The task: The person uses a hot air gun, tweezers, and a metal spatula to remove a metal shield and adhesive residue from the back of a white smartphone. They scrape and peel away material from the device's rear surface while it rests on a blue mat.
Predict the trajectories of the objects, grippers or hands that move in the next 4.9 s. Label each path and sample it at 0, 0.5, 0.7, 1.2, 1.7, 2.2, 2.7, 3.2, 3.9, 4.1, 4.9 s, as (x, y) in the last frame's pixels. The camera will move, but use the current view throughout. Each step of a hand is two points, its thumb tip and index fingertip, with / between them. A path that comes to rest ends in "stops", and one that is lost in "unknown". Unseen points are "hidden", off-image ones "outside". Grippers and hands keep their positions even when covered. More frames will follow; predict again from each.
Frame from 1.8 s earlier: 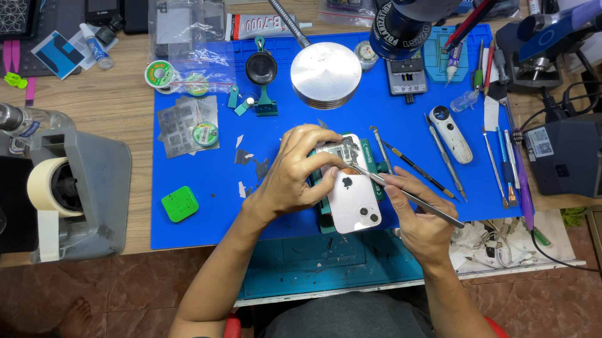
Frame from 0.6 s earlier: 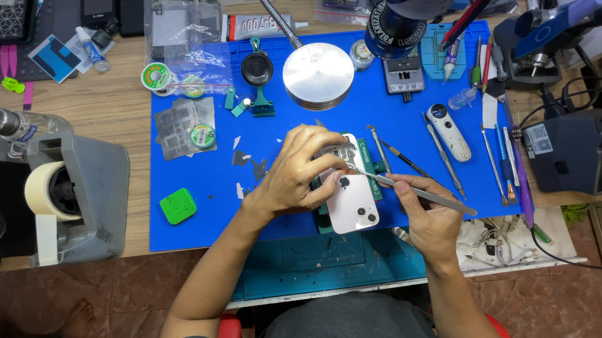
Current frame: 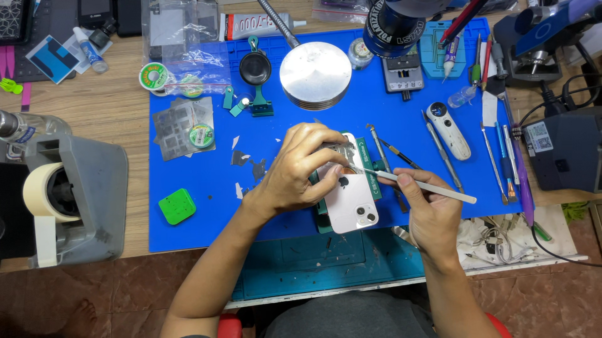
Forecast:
left hand: (343, 166)/(346, 166) (355, 167)/(353, 162) (358, 165)/(351, 163) (359, 165)/(353, 163) (326, 160)/(329, 161) (338, 165)/(333, 161) (334, 158)/(329, 158) (334, 165)/(329, 165) (339, 168)/(336, 166) (340, 174)/(337, 170) (332, 177)/(339, 170)

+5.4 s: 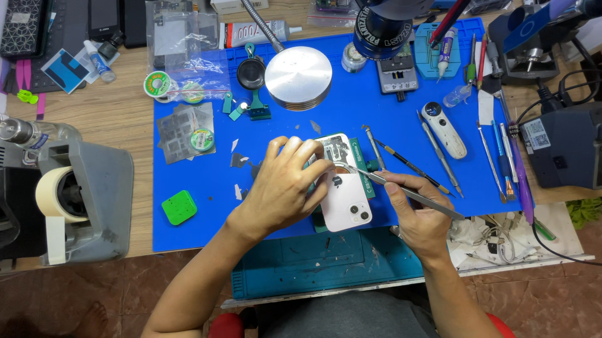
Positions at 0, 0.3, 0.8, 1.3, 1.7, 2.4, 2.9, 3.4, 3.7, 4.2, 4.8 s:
flat metal scalpel-like scraper: (405, 192) (406, 194) (405, 194) (407, 191) (408, 184) (401, 179) (402, 183) (366, 186) (353, 184) (364, 175) (352, 193)
left hand: (325, 175)/(326, 169) (329, 172)/(332, 167) (333, 171)/(334, 166) (333, 169)/(334, 167) (333, 165)/(334, 164) (335, 168)/(334, 165) (335, 161)/(331, 164) (331, 159)/(328, 165) stops
right hand: (388, 179)/(387, 173) (387, 181)/(387, 176) (387, 183)/(387, 179) (389, 177)/(388, 172) (387, 170)/(386, 166) (381, 166)/(380, 162) (380, 169)/(379, 162) (346, 166)/(346, 161) (337, 160)/(341, 158) (344, 156)/(344, 153) (337, 161)/(336, 163)

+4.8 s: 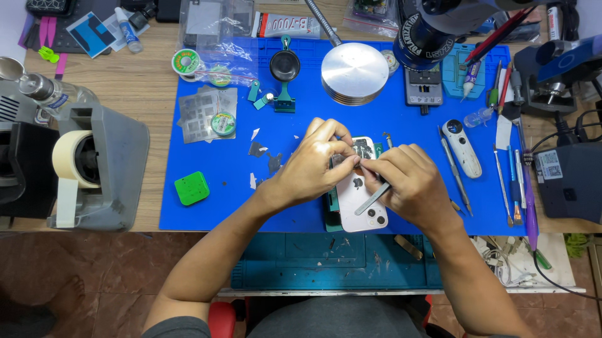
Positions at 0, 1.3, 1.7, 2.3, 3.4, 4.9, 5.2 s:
flat metal scalpel-like scraper: (376, 195) (372, 180) (374, 172) (371, 164) (382, 169) (390, 162) (391, 164)
right hand: (366, 163)/(364, 165) (357, 161)/(360, 166) (358, 162)/(361, 164) (357, 163)/(358, 160) (366, 156)/(359, 151) (370, 153)/(370, 152) (369, 155)/(367, 154)

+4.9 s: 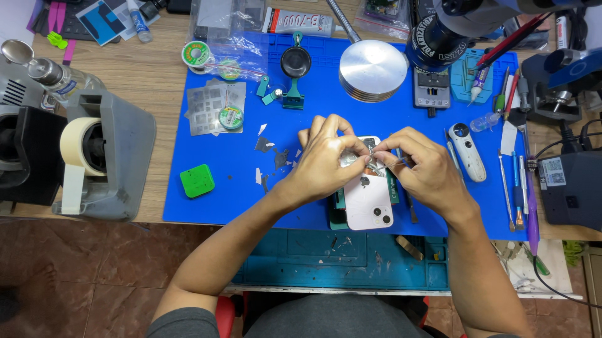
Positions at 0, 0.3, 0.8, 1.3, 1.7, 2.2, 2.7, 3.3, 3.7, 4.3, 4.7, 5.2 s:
flat metal scalpel-like scraper: (399, 161) (400, 163) (396, 168) (395, 174) (393, 174) (391, 177) (392, 182) (388, 188) (389, 190) (435, 162) (470, 173) (444, 168)
left hand: (366, 163)/(362, 158) (362, 158)/(360, 157) (366, 164)/(363, 159) (354, 151)/(361, 146) (356, 164)/(350, 162) (361, 162)/(356, 166) (360, 176)/(362, 168) (364, 176)/(367, 167) stops
right hand: (379, 152)/(379, 151) (378, 153)/(376, 152) (379, 156)/(378, 156) (383, 159)/(381, 158) (384, 155)/(383, 156) (385, 156)/(382, 157) (389, 165)/(384, 161) (393, 168)/(384, 165) (396, 170)/(388, 169) (419, 161)/(419, 165) (445, 169)/(443, 173) (423, 165)/(425, 156)

